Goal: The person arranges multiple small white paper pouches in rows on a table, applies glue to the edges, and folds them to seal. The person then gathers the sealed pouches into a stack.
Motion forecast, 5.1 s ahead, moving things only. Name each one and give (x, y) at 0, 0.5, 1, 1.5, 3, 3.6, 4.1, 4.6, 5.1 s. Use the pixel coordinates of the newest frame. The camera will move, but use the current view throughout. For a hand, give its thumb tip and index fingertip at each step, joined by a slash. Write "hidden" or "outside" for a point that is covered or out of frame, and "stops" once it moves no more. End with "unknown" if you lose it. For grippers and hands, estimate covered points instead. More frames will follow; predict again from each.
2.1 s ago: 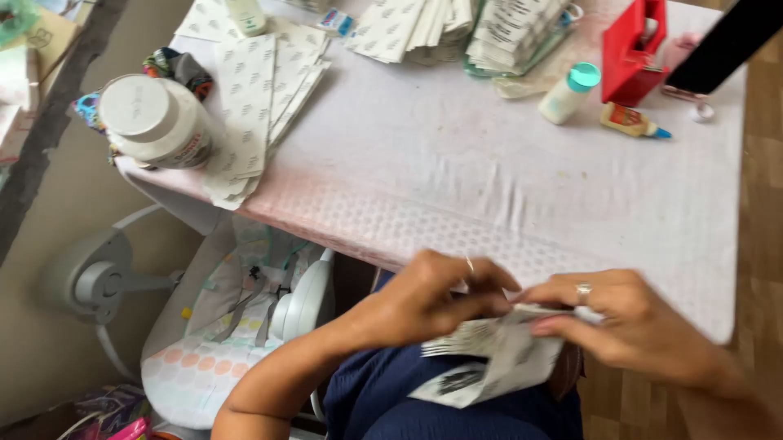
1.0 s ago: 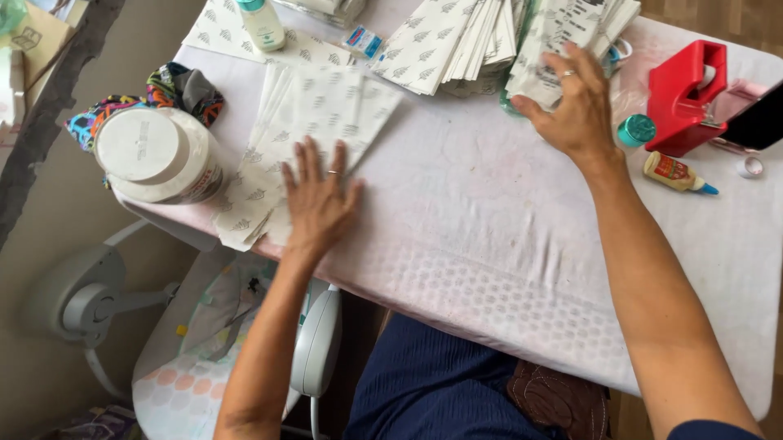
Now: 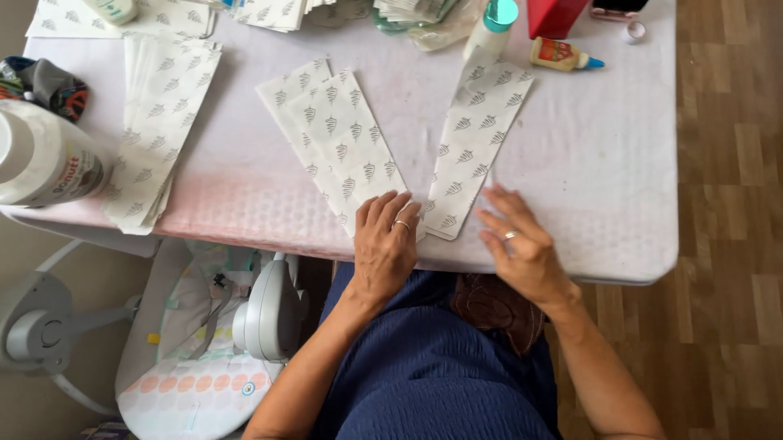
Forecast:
white leaf-print paper pouch: (477, 147) (510, 158) (508, 161) (507, 161) (638, 173) (638, 173) (642, 163) (671, 179) (668, 181)
white leaf-print paper pouch: (349, 147) (359, 143) (359, 143) (359, 143) (490, 156) (497, 160) (507, 160) (606, 167) (605, 172)
left hand: (415, 215)/(416, 201) (429, 243)/(445, 226) (501, 267)/(496, 260) (502, 256)/(495, 252) (487, 270)/(489, 253) (489, 256)/(484, 246) (502, 258)/(518, 234) (587, 265)/(605, 240) (426, 221)/(451, 183)
right hand: (477, 232)/(470, 210) (500, 264)/(502, 241) (510, 264)/(513, 260) (511, 257)/(519, 258) (504, 267)/(508, 254) (506, 257)/(514, 257) (600, 253)/(606, 240) (656, 262)/(660, 245) (674, 266)/(674, 253)

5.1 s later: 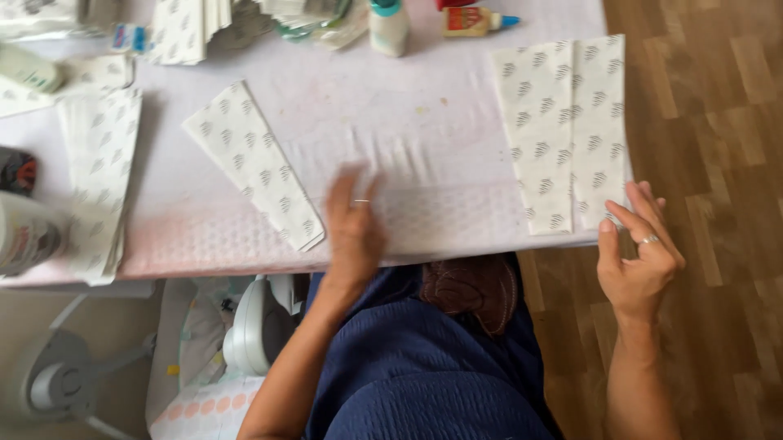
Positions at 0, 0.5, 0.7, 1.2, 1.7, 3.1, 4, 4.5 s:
white leaf-print paper pouch: (254, 165) (401, 147) (401, 146) (398, 146) (398, 144) (481, 136) (483, 142) (483, 142)
left hand: (363, 218)/(374, 176) (420, 231)/(420, 211) (421, 244)/(413, 232) (416, 245)/(412, 243) (409, 243)/(409, 235) (479, 237)/(492, 204) (416, 208)/(424, 186) (70, 190)/(58, 159)
right hand: (612, 218)/(610, 204) (446, 243)/(441, 228) (423, 255)/(422, 240) (423, 243)/(428, 241) (427, 236)/(434, 238) (550, 222)/(552, 200) (566, 222)/(561, 207) (527, 215)/(528, 201)

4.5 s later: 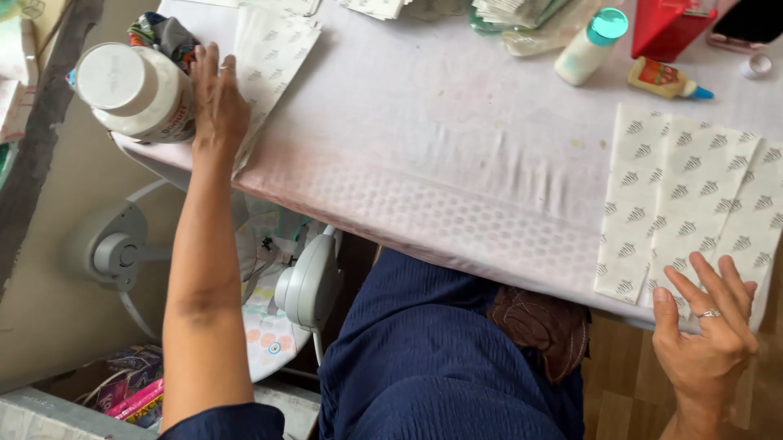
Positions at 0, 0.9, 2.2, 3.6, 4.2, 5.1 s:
white leaf-print paper pouch: hidden (454, 136) (512, 152) (513, 155) (521, 158) (525, 163)
white leaf-print paper pouch: hidden (408, 99) (437, 135) stops
left hand: (228, 87)/(230, 56) (430, 119)/(388, 102) outside unknown
right hand: (662, 286)/(671, 273) (432, 244)/(432, 207) (506, 241)/(512, 211) (510, 249)/(524, 216) (510, 269)/(518, 253) (518, 260)/(522, 256)

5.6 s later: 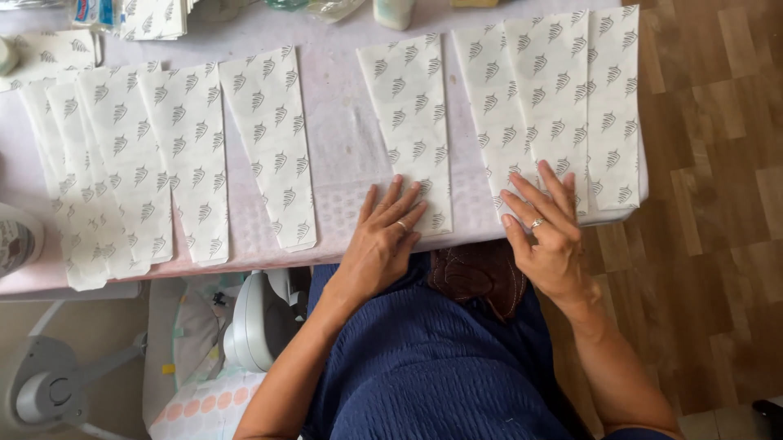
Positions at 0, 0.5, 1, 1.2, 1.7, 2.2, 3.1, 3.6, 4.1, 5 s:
white leaf-print paper pouch: (495, 120) (486, 135) stops
white leaf-print paper pouch: (410, 128) (453, 125) (458, 130) stops
white leaf-print paper pouch: (269, 144) (269, 144) (269, 144) (269, 144) (269, 144) (269, 144) (269, 144) (269, 144) (269, 144) (403, 127)
small white bottle with teal cap: (393, 12) (393, 12) (393, 12) (393, 12) (393, 12) (393, 12) (393, 12) outside outside hidden
left hand: (418, 234)/(427, 204) (457, 229)/(467, 201) (180, 42)/(129, 2) (151, 64)/(162, 14) outside outside outside outside (215, 70)/(198, 44) (418, 184)/(403, 164)
right hand: (503, 214)/(499, 192) (507, 220)/(509, 195) (466, 230)/(463, 210) (464, 231)/(462, 209) (461, 221)/(458, 194) (439, 97)/(435, 55) (435, 2)/outside unknown

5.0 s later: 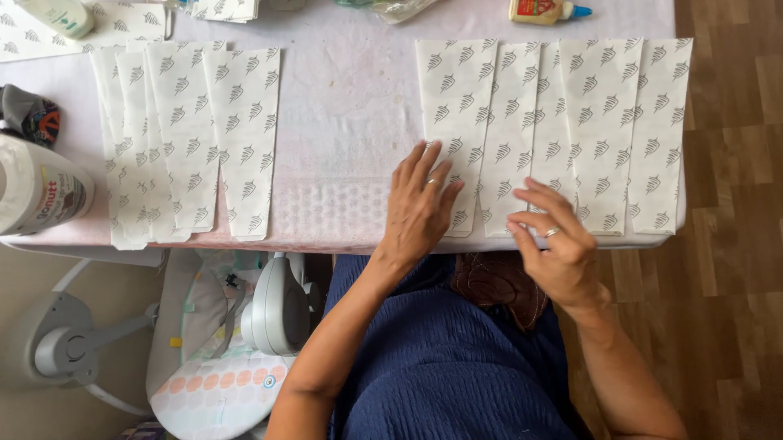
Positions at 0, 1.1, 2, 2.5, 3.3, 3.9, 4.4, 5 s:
white leaf-print paper pouch: (455, 125) (454, 129) (463, 139) stops
white leaf-print paper pouch: (246, 137) (246, 137) (414, 124) (413, 130) (410, 131) (414, 139) stops
white leaf-print paper pouch: (186, 132) (186, 132) (186, 132) (186, 132) (186, 132) (358, 126) (351, 133) (347, 134)
left hand: (461, 182)/(450, 161) (448, 227)/(452, 224) (435, 197)/(416, 167) (407, 246)/(401, 236) (318, 211)/(325, 206) (388, 211)/(364, 181) (358, 247)/(353, 234) (353, 234)/(350, 230)
right hand: (508, 221)/(508, 216) (467, 229)/(470, 226) (468, 236)/(452, 224) (413, 248)/(418, 234) (417, 234)/(415, 229) (418, 237)/(407, 220) (362, 244)/(365, 227) (368, 234)/(373, 232)

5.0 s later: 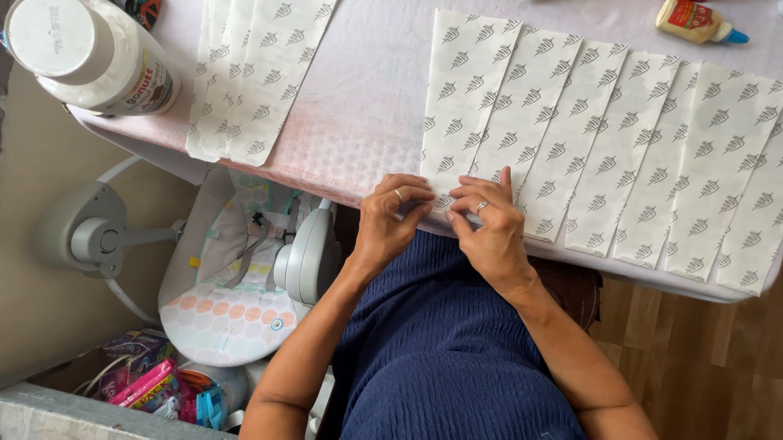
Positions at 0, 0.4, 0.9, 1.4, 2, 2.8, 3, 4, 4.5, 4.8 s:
white leaf-print paper pouch: (275, 71) (277, 60) (419, 76) (416, 90) (417, 89) (424, 93) stops
white leaf-print paper pouch: hidden hidden (258, 65) (258, 65) (258, 65) (322, 63) (353, 69) (344, 79) stops
white leaf-print paper pouch: hidden hidden hidden hidden hidden (241, 61) (241, 61) (241, 61) (241, 61) (270, 50)
left hand: (431, 206)/(433, 200) (319, 129)/(301, 99) (408, 157)/(413, 128) (380, 192)/(378, 179) (383, 193)/(379, 191) (361, 156)/(331, 126) (381, 164)/(375, 138) (336, 182)/(336, 179) (283, 145)/(295, 142) (290, 125)/(268, 109)
right hand: (446, 210)/(454, 209) (450, 213)/(445, 200) (451, 213)/(443, 197) (399, 198)/(401, 182) (394, 200)/(400, 200) (402, 199)/(392, 183) (402, 198)/(393, 182) (349, 188)/(355, 184) (359, 186)/(358, 178) (358, 187)/(350, 173)

